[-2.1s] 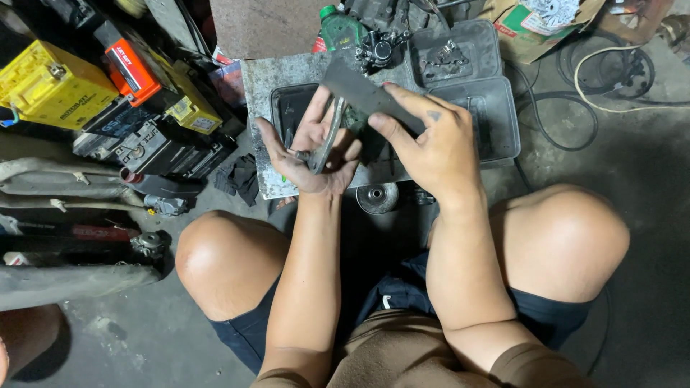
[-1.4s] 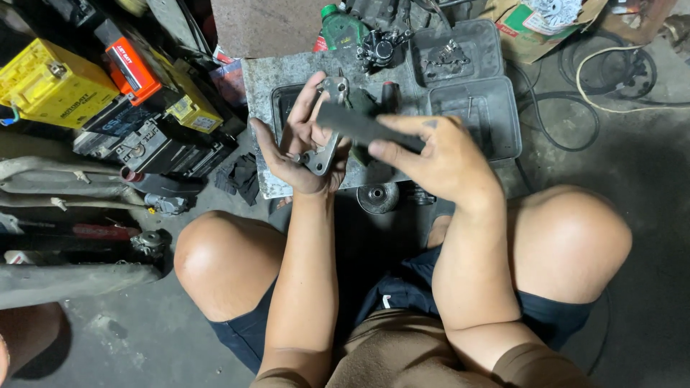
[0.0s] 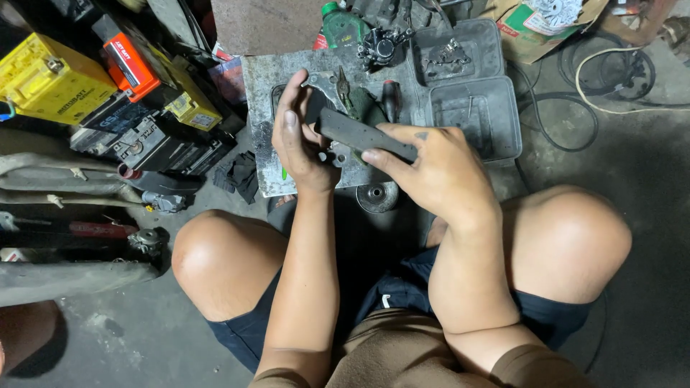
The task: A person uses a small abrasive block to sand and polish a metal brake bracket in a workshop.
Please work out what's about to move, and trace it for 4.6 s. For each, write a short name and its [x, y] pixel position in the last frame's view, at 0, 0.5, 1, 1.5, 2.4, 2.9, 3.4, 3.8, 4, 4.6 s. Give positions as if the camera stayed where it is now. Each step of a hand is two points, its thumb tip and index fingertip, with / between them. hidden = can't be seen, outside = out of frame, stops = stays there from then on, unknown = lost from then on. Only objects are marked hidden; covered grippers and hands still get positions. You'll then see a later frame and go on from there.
dark abrasive block: [364, 136] [359, 143] [364, 146] [350, 143] [338, 140] [333, 141] [346, 149] [338, 146] [343, 155] [335, 150]
curved metal brake bracket: [329, 110] [333, 110] [334, 111] [322, 107] [313, 105] [311, 105] [317, 105] [314, 102] [309, 110] [303, 107]
left hand: [286, 117]/[304, 73] [278, 117]/[291, 76] [280, 118]/[294, 76] [263, 124]/[275, 82] [262, 129]/[265, 89] [253, 137]/[263, 89] [248, 134]/[265, 80] [250, 135]/[263, 83] [237, 140]/[251, 85] [241, 134]/[251, 85]
right hand: [373, 156]/[380, 130] [367, 163]/[369, 140] [375, 166]/[375, 146] [359, 164]/[367, 141] [348, 164]/[360, 142] [341, 167]/[352, 152] [350, 177]/[363, 163] [346, 176]/[357, 154] [351, 183]/[359, 162] [344, 178]/[352, 152]

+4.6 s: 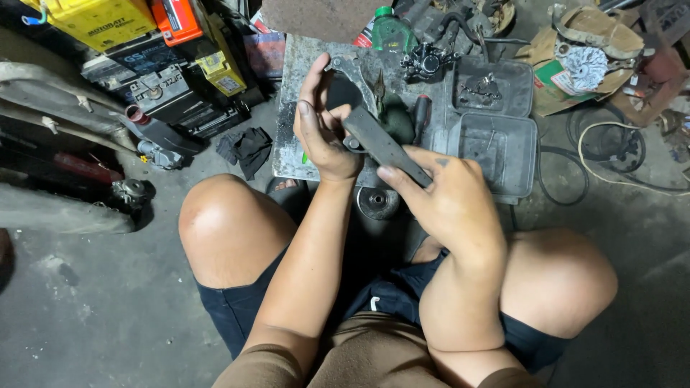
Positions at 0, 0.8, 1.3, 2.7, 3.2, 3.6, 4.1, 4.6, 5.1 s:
dark abrasive block: [386, 147] [397, 144] [405, 156] [400, 129] [399, 144] [414, 137] [435, 116] [446, 100] [468, 82]
curved metal brake bracket: [365, 97] [374, 101] [379, 101] [385, 95] [380, 96] [392, 98] [407, 132] [417, 132] [426, 136]
left hand: [298, 106]/[321, 61] [311, 102]/[338, 62] [312, 97]/[343, 57] [331, 95]/[352, 55] [323, 97]/[343, 56] [340, 98]/[363, 60] [359, 106]/[385, 69] [372, 112]/[401, 74] [373, 115]/[416, 83]
right hand: [390, 175]/[399, 153] [404, 169]/[412, 145] [411, 182]/[419, 157] [404, 157]/[414, 137] [406, 170]/[410, 150] [423, 162]/[429, 140] [435, 142]/[444, 122] [443, 125]/[457, 111] [448, 112]/[441, 129]

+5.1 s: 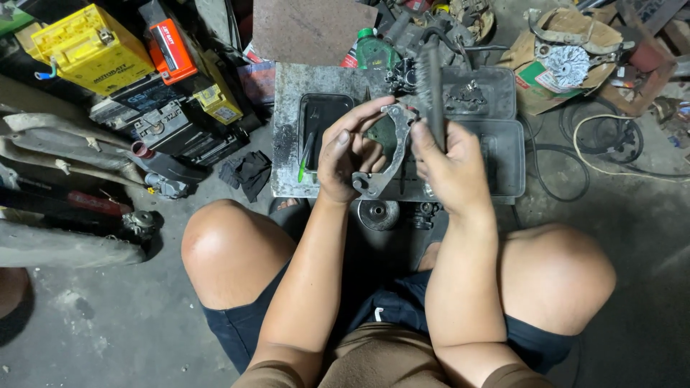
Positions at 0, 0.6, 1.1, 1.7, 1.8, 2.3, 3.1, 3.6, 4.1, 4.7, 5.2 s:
dark abrasive block: [433, 95] [418, 104] [411, 107] [407, 112] [407, 111] [402, 115] [399, 115] [385, 147] [384, 139] [393, 132] [392, 153]
curved metal brake bracket: [399, 149] [366, 134] [378, 139] [378, 142] [377, 142] [374, 144] [372, 142] [354, 140] [353, 139] [356, 141] [359, 149]
left hand: [345, 135]/[384, 101] [290, 109]/[369, 80] [299, 101]/[394, 94] [317, 105]/[396, 98] [320, 105]/[398, 97] [317, 116]/[385, 99] [337, 117]/[367, 89] [310, 111]/[343, 88] [309, 115]/[338, 91] [313, 121]/[341, 89] [320, 124]/[336, 91]
right hand: [418, 124]/[414, 141] [403, 130]/[407, 123] [386, 138]/[403, 127] [384, 139]/[399, 131] [386, 138]/[402, 130] [378, 137]/[393, 129] [376, 139]/[387, 130] [387, 174]/[389, 144] [385, 160]/[389, 127] [392, 150]/[397, 123] [393, 170]/[397, 143]

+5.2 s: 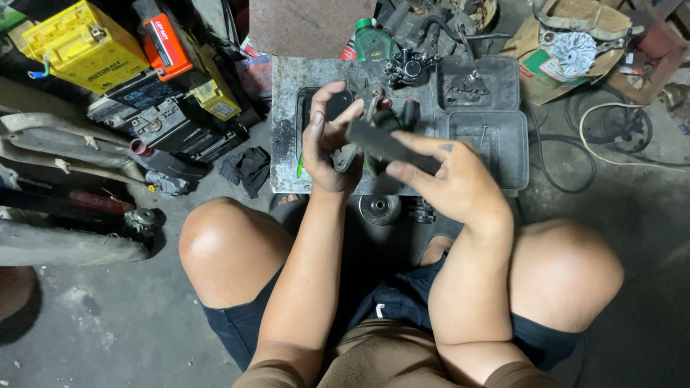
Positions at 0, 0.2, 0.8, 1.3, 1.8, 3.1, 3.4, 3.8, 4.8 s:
dark abrasive block: [390, 147] [383, 142] [382, 129] [396, 133] [407, 130] [428, 124] [428, 129] [424, 130] [419, 125]
curved metal brake bracket: [356, 143] [351, 143] [346, 137] [353, 141] [367, 142] [406, 139] stops
left hand: [315, 118]/[332, 84] [304, 113]/[336, 83] [295, 113]/[328, 83] [309, 119]/[333, 86] [324, 129]/[334, 99] [383, 167]/[386, 109] [379, 161]/[374, 101] [380, 161]/[375, 103] [388, 168]/[380, 79]
right hand: [391, 164]/[395, 137] [384, 164]/[384, 130] [380, 152]/[385, 119] [393, 161]/[397, 128] [402, 152]/[410, 121] [430, 146]/[442, 123] [427, 150]/[442, 127] [427, 152]/[439, 128] [417, 142]/[431, 120]

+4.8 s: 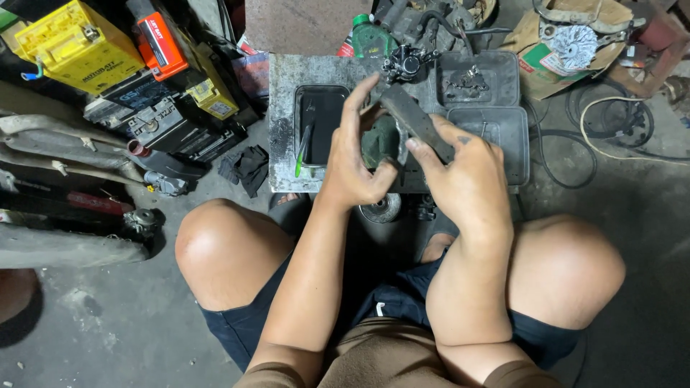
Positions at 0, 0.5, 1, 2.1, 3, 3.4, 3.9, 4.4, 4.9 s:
dark abrasive block: [416, 123] [408, 131] [407, 142] [407, 118] [404, 136] [404, 138] [378, 132] [409, 117] [429, 101]
curved metal brake bracket: [401, 138] [370, 128] [371, 126] [392, 134] [371, 130] [364, 126] [380, 123] [397, 118] [397, 118]
left hand: [385, 167]/[376, 77] [375, 156]/[353, 77] [363, 156]/[346, 88] [375, 163]/[371, 101] [366, 156]/[352, 102] [370, 150]/[341, 104] [313, 105]/[303, 84] [301, 97]/[305, 85] [306, 101]/[305, 91]
right hand: [414, 140]/[429, 118] [416, 154]/[422, 129] [416, 162]/[418, 137] [402, 136]/[417, 115] [409, 160]/[418, 137] [410, 163]/[416, 136] [385, 154]/[395, 122] [415, 142]/[421, 106] [411, 125]/[428, 129]

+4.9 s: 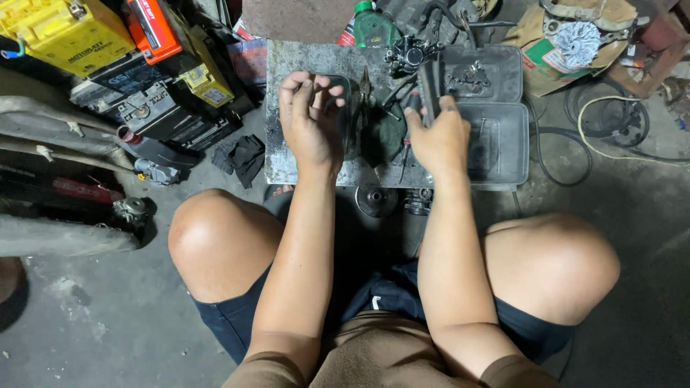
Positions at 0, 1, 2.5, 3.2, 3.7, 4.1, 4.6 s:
dark abrasive block: [430, 91] [411, 96] [397, 107] [411, 113] [432, 88] [432, 91] [450, 71]
curved metal brake bracket: [399, 100] hidden [375, 100] [392, 97] [398, 105] [399, 110] [431, 115]
left hand: [304, 86]/[303, 76] [339, 89]/[336, 79] [354, 88]/[378, 102] [365, 97]/[385, 122] [379, 103]/[383, 140] [379, 105]/[378, 146] [417, 127]/[409, 134]
right hand: [411, 114]/[428, 119] [407, 110]/[413, 109] [397, 111]/[403, 96] [401, 122]/[425, 111] [420, 94]/[449, 94] [427, 98]/[448, 97] [430, 98]/[447, 70]

